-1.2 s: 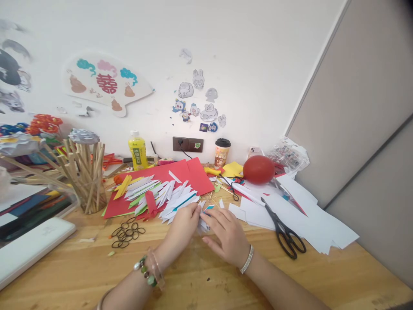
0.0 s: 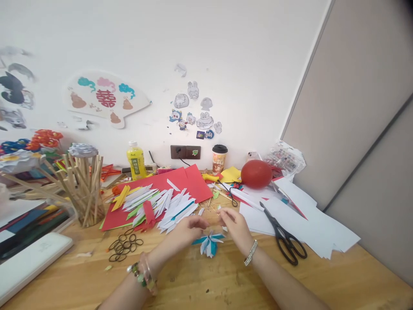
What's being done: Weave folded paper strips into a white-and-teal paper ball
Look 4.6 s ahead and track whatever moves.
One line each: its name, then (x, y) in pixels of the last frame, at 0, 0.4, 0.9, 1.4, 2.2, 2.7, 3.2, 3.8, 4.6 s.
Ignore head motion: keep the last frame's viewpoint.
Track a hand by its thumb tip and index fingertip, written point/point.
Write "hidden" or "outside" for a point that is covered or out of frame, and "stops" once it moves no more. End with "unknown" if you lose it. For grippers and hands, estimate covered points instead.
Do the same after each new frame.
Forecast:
white-and-teal woven paper ball: (208, 245) (206, 244) (210, 240) (212, 235) (209, 249) (210, 249) (209, 249) (208, 243) (204, 241)
left hand: (201, 232)/(208, 227) (195, 234)/(205, 234) (208, 227)/(210, 227) (207, 224)/(210, 227) (211, 235)/(207, 236) (210, 235)/(208, 236) (205, 235)/(207, 237) (211, 226)/(208, 236) (204, 221)/(202, 230)
right hand: (221, 212)/(215, 215) (204, 250)/(207, 240) (210, 229)/(210, 230) (212, 226)/(214, 225) (208, 237)/(210, 234) (209, 236)/(212, 235) (210, 237)/(211, 237) (211, 232)/(205, 232) (207, 232)/(204, 243)

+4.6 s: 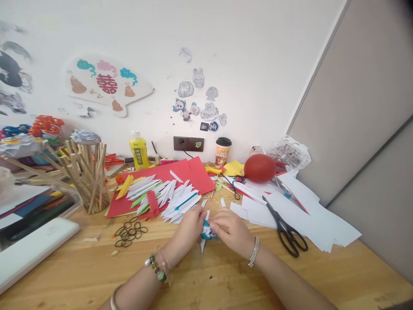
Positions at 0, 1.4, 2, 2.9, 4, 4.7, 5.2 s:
white-and-teal woven paper ball: (207, 231) (209, 231) (208, 232) (208, 233) (208, 226) (205, 217) (208, 220)
left hand: (207, 212)/(205, 221) (206, 214)/(205, 222) (205, 214)/(204, 222) (204, 214)/(204, 223) (204, 207)/(203, 216) (199, 201)/(200, 209) (202, 204)/(202, 212)
right hand: (211, 223)/(208, 233) (207, 230)/(204, 224) (204, 234)/(205, 230) (203, 241)/(204, 231) (208, 234)/(206, 220) (203, 236)/(208, 202) (207, 230)/(209, 204)

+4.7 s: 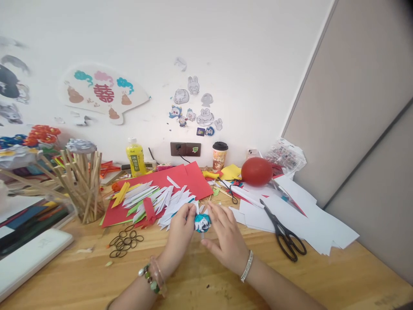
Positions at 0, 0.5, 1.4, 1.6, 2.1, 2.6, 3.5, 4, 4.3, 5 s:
white-and-teal woven paper ball: (202, 223) (204, 227) (211, 218) (210, 215) (212, 230) (213, 241) (214, 248) (214, 248) (216, 246) (214, 250)
left hand: (196, 207)/(197, 215) (198, 210)/(199, 218) (204, 214)/(206, 206) (203, 216)/(207, 206) (210, 221)/(211, 219) (211, 228)/(209, 228) (212, 235)/(208, 233) (212, 234)/(206, 232) (214, 235)/(209, 230) (211, 239)/(206, 232)
right hand: (200, 243)/(205, 208) (204, 237)/(206, 210) (215, 222)/(213, 210) (222, 224)/(215, 206) (215, 219)/(211, 215) (212, 224)/(214, 226) (210, 234)/(212, 232) (209, 235)/(211, 231) (210, 232)/(212, 229) (209, 236)/(212, 232)

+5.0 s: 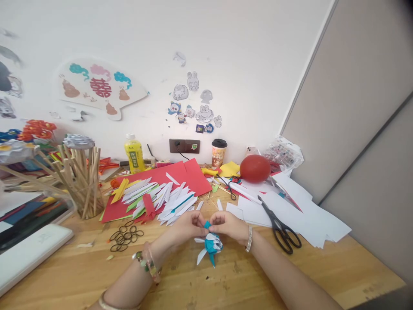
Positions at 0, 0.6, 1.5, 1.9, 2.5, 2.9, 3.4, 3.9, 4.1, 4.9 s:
white-and-teal woven paper ball: (213, 244) (214, 238) (211, 232) (212, 227) (209, 229) (208, 230) (208, 232) (206, 229) (205, 227) (205, 226)
left hand: (210, 234)/(205, 228) (210, 219)/(209, 223) (210, 214)/(205, 221) (209, 210)/(211, 220) (211, 210)/(206, 218) (209, 211)/(205, 219) (210, 213)/(207, 221) (208, 209)/(205, 218) (207, 207)/(204, 215) (205, 206)/(204, 214)
right hand: (208, 231)/(211, 227) (210, 226)/(209, 223) (211, 221)/(209, 223) (213, 218)/(208, 218) (212, 221)/(207, 219) (213, 220)/(209, 217) (213, 221)/(210, 220) (213, 221)/(210, 220) (215, 221)/(209, 219) (212, 224)/(203, 217)

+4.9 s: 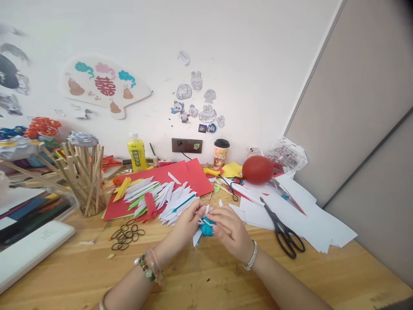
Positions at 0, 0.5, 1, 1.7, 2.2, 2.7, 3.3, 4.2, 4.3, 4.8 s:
white-and-teal woven paper ball: (206, 226) (207, 226) (207, 225) (207, 225) (207, 225) (208, 209) (205, 209) (213, 218) (214, 221) (216, 225)
left hand: (207, 206)/(206, 214) (207, 206)/(206, 214) (205, 205)/(204, 213) (205, 206)/(205, 213) (205, 205)/(204, 212) (199, 203)/(202, 205) (198, 204)/(198, 195) (208, 214)/(210, 205) (211, 218)/(212, 205) (215, 218)/(216, 211)
right hand: (214, 225)/(205, 217) (214, 227)/(204, 217) (216, 227)/(206, 215) (220, 221)/(206, 218) (213, 228)/(205, 215) (212, 219)/(214, 200) (218, 214)/(219, 199) (220, 210)/(216, 205) (217, 213)/(212, 207) (218, 213)/(214, 209)

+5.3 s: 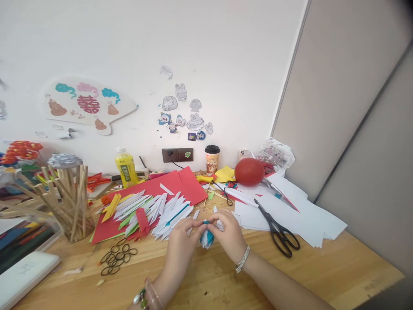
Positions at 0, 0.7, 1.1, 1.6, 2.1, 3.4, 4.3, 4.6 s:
white-and-teal woven paper ball: (206, 238) (208, 245) (208, 253) (210, 253) (211, 253) (201, 244) (198, 242) (198, 241)
left hand: (207, 226)/(205, 225) (208, 228)/(203, 232) (208, 237)/(202, 239) (207, 242)/(202, 242) (207, 241)/(203, 242) (202, 223)/(198, 231) (198, 219)/(196, 229) (197, 217)/(196, 227)
right hand: (208, 224)/(209, 224) (204, 228)/(208, 227) (202, 238)/(207, 234) (202, 241)/(208, 236) (207, 241)/(209, 236) (205, 241)/(200, 239) (202, 244)/(194, 234) (202, 242)/(194, 232)

